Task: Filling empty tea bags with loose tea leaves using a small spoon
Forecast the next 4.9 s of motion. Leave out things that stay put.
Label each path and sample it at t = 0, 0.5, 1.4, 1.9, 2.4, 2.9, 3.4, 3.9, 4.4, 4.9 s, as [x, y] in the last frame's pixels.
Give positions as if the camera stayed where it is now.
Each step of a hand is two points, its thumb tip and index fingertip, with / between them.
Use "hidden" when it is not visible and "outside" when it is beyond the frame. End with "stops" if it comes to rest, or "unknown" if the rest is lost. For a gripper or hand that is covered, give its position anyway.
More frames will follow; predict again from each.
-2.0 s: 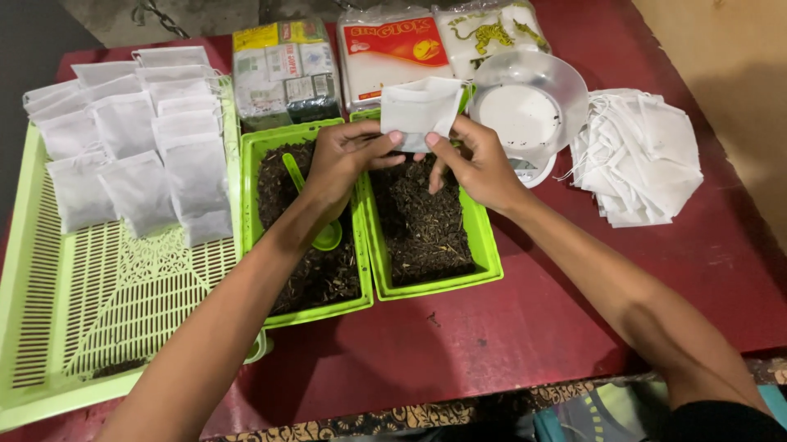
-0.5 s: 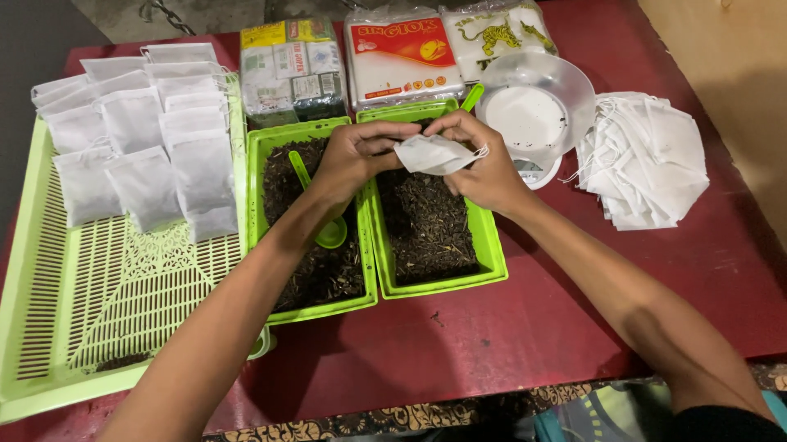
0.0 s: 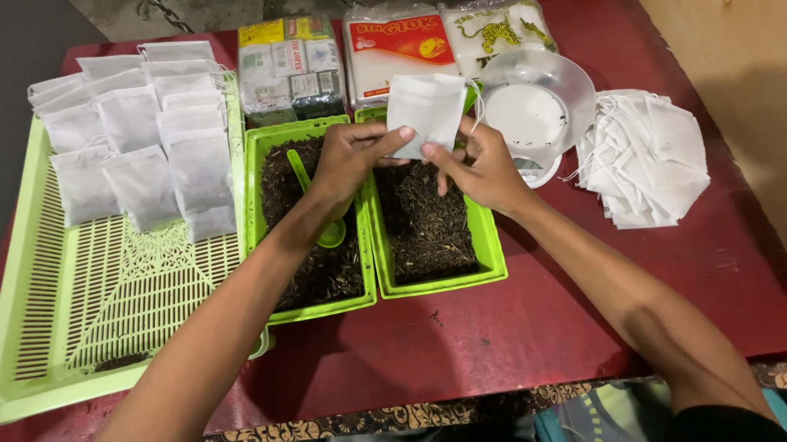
white drawstring tea bag: [424, 115] [427, 125] [422, 136] [391, 126] [396, 133] [395, 131] [404, 128] [411, 143] [388, 130] [377, 120]
green plastic spoon: [470, 103] [470, 103] [470, 103] [470, 103] [452, 134] [447, 142] [442, 140] [450, 140] [438, 146] [441, 131]
left hand: [413, 130]/[413, 129] [412, 136]/[415, 124] [402, 125]/[408, 114] [377, 109]/[377, 89] [386, 117]/[382, 102] [380, 115]/[380, 100] [393, 118]/[388, 104] [411, 132]/[403, 127] [382, 108]/[371, 101] [364, 96]/[357, 80]
right hand: [431, 152]/[419, 120] [432, 140]/[431, 125] [444, 127]/[443, 113] [459, 139]/[441, 107] [449, 134]/[443, 103] [443, 153]/[434, 124] [443, 136]/[443, 124] [430, 146]/[444, 130] [439, 142]/[438, 141] [449, 137]/[439, 120]

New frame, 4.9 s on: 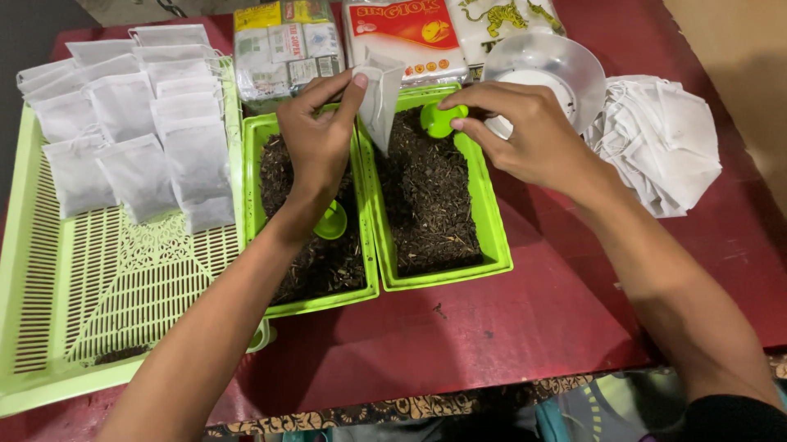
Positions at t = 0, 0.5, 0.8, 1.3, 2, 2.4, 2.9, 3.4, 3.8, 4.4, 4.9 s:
white drawstring tea bag: [379, 106] [376, 112] [376, 114] [382, 111] [410, 117] [412, 128] [413, 132] [411, 129] [389, 117] stops
green plastic spoon: [446, 118] [440, 113] [435, 113] [445, 112] [504, 41] [488, 57] [473, 69] [470, 66] [473, 74] [447, 113] [448, 115]
left hand: [365, 81]/[358, 64] [361, 86]/[362, 71] [361, 89]/[364, 74] [365, 88]/[367, 74] [394, 101]/[388, 85] [399, 106]/[400, 91] [398, 106]/[399, 91] [396, 103]/[396, 87] [370, 87]/[370, 76] [372, 87]/[373, 81] [375, 93]/[376, 83]
right hand: [454, 124]/[444, 106] [450, 123]/[445, 102] [449, 127]/[442, 107] [460, 114]/[456, 98] [537, 26]/[546, 11] [513, 56]/[521, 33] [500, 78]/[502, 55] [494, 81]/[496, 71] [488, 83]/[487, 59] [461, 119]/[454, 102] [461, 115]/[457, 98]

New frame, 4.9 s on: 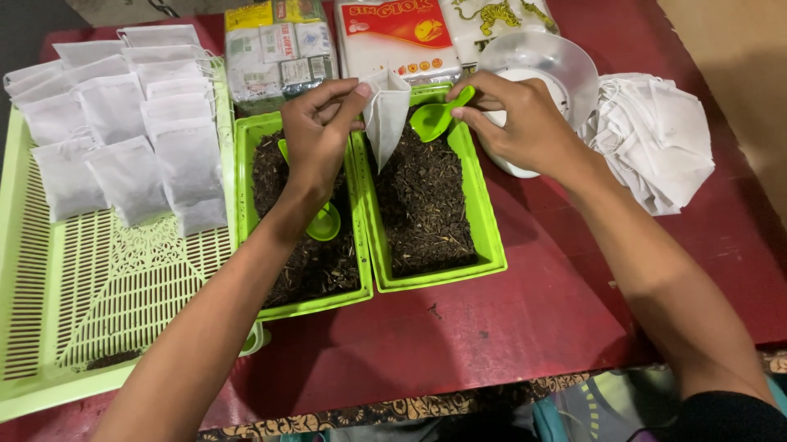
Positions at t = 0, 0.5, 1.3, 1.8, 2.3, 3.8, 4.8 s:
white drawstring tea bag: [386, 118] [396, 118] [408, 130] [409, 131] [392, 121] [400, 124] [411, 130]
green plastic spoon: [441, 114] [458, 93] [474, 61] [463, 67] [484, 103] [472, 107] [467, 70]
left hand: [367, 92]/[368, 82] [378, 100]/[379, 89] [394, 107]/[394, 96] [393, 107]/[394, 95] [373, 94]/[374, 85] [381, 100]/[385, 94] [394, 108]/[398, 101]
right hand: [454, 114]/[450, 96] [476, 86]/[476, 71] [501, 62]/[509, 41] [488, 79]/[489, 64] [486, 76]/[492, 57] [486, 80]/[481, 64] [490, 78]/[497, 68]

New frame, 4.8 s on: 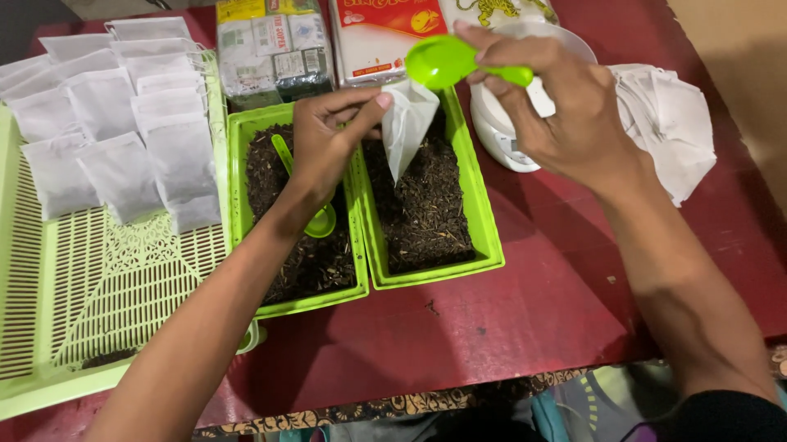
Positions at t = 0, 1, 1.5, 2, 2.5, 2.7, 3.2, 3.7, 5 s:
white drawstring tea bag: [406, 125] [388, 117] [388, 119] [403, 122] [410, 132] [408, 128] [383, 116] [383, 117] [376, 114]
green plastic spoon: [461, 63] [450, 114] [455, 105] [500, 35] [451, 81] [454, 73] [460, 123] [449, 132] [448, 121]
left hand: [388, 103]/[392, 95] [370, 88]/[370, 86] [369, 91]/[370, 85] [386, 101]/[385, 90] [395, 105]/[397, 92] [390, 103]/[391, 91] [365, 86]/[366, 79] [366, 85]/[368, 80] [355, 80]/[356, 76]
right hand: [485, 71]/[492, 60] [460, 96]/[457, 86] [471, 84]/[467, 75] [540, 11]/outside [480, 94]/[475, 78] [482, 91]/[473, 83] [452, 112]/[442, 69] [437, 128]/[415, 85] [442, 116]/[425, 80]

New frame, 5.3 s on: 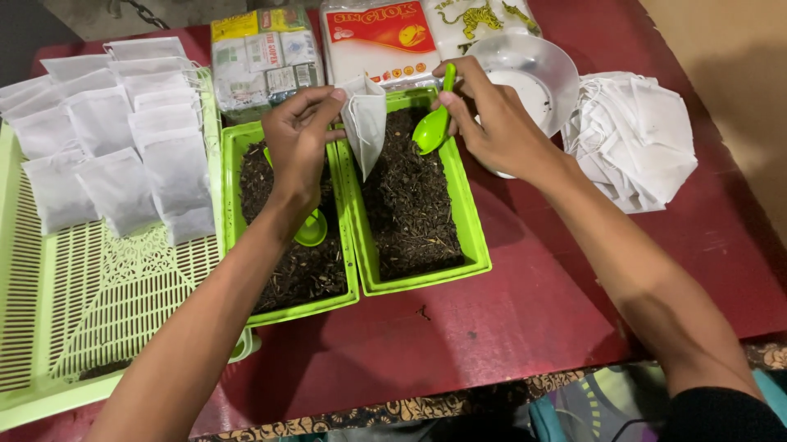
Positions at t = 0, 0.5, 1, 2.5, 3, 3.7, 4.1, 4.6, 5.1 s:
white drawstring tea bag: [364, 124] [366, 124] [375, 125] [368, 121] [379, 131] [407, 79] [396, 93] [381, 100] [389, 112]
green plastic spoon: [437, 118] [433, 117] [447, 90] [438, 110] [419, 156] stops
left hand: [343, 95]/[345, 91] [344, 95]/[346, 95] [354, 102]/[355, 95] [348, 94]/[360, 92] [362, 103]/[382, 90] [393, 135]/[401, 113] [403, 148]/[397, 117] [406, 145]/[394, 124] [407, 152]/[401, 129]
right hand: [443, 95]/[437, 79] [446, 90]/[445, 84] [473, 61]/[470, 48] [449, 101]/[439, 90] [443, 131]/[417, 62] [418, 114]/[425, 102] [417, 134]/[412, 126] [421, 144]/[412, 123] [417, 140]/[406, 125]

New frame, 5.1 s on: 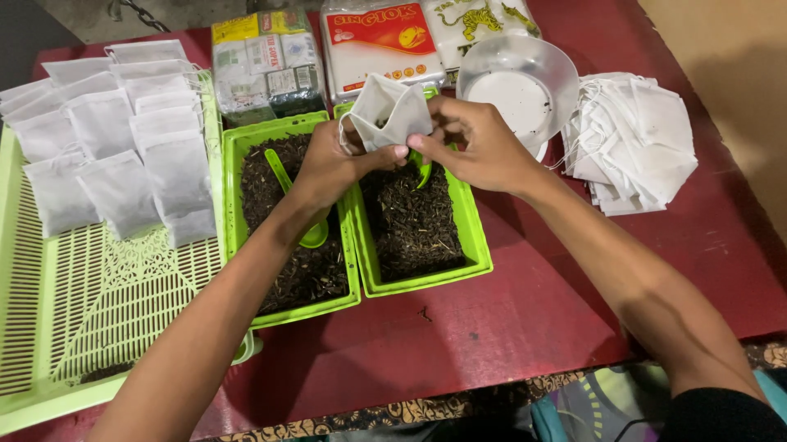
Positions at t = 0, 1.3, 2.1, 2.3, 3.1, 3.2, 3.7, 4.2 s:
white drawstring tea bag: [390, 114] [395, 89] [417, 142] [409, 133] [410, 113] [411, 120] [415, 119] [410, 124]
left hand: [407, 155]/[401, 131] [406, 143]/[406, 133] [397, 149]/[394, 115] [394, 142]/[393, 120] [396, 133]/[394, 124] [397, 136]/[392, 119] [392, 132]/[384, 121] [409, 145]/[384, 110]
right hand: [417, 142]/[406, 127] [418, 137]/[405, 111] [429, 141]/[409, 114] [426, 139]/[412, 122] [422, 130]/[413, 123] [423, 132]/[415, 122] [419, 132]/[404, 106] [420, 140]/[416, 119]

